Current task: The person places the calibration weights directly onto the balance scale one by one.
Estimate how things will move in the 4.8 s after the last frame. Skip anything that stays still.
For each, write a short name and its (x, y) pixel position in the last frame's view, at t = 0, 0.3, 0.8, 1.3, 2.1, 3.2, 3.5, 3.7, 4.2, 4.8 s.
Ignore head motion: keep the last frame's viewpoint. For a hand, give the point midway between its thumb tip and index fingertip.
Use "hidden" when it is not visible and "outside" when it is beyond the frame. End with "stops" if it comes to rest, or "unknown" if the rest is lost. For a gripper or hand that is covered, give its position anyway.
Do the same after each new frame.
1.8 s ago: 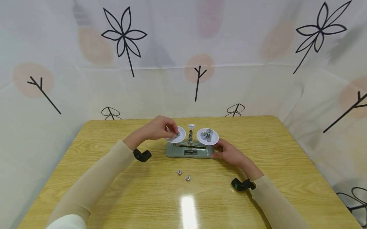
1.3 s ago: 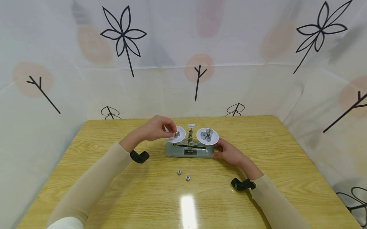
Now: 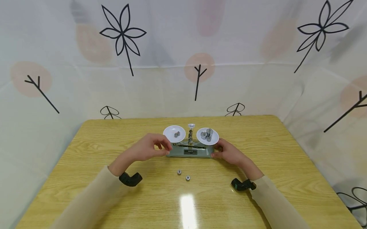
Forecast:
small silver calibration weight: (179, 172) (179, 172) (179, 172) (179, 173) (179, 173) (177, 171) (175, 168) (173, 166) (171, 163) (166, 154)
left hand: (176, 152) (179, 159) (184, 170) (186, 175) (187, 176) (183, 172) (181, 170) (180, 169) (177, 165) (172, 156)

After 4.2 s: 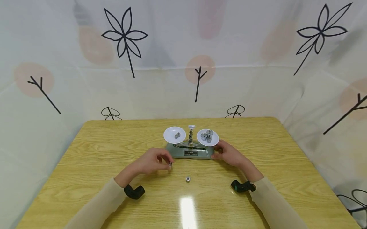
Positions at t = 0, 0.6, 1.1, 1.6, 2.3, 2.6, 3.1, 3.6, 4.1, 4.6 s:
small silver calibration weight: (171, 164) (167, 155) (165, 148) (166, 142) (168, 137) (168, 134) (170, 134) (172, 134) stops
left hand: (177, 166) (172, 157) (170, 150) (171, 144) (173, 139) (174, 137) (175, 136) (177, 136) stops

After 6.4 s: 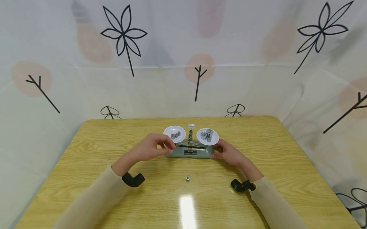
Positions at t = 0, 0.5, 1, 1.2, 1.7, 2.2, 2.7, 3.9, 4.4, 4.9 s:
small silver calibration weight: (188, 178) (188, 178) (188, 178) (188, 178) (188, 178) (188, 178) (188, 178) (187, 177) (186, 175) (184, 171)
left hand: (178, 151) (182, 160) (187, 169) (190, 173) (194, 179) (195, 181) (195, 181) (193, 180) (192, 178) (190, 174)

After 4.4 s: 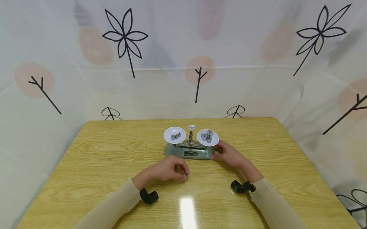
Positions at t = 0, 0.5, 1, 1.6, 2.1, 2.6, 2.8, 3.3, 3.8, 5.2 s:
small silver calibration weight: (186, 176) (184, 172) (180, 166) (174, 158) (170, 156) (166, 149) (165, 145) (168, 138) (171, 138) (171, 139)
left hand: (192, 179) (190, 174) (187, 169) (181, 161) (176, 159) (173, 152) (172, 148) (173, 141) (176, 140) (171, 140)

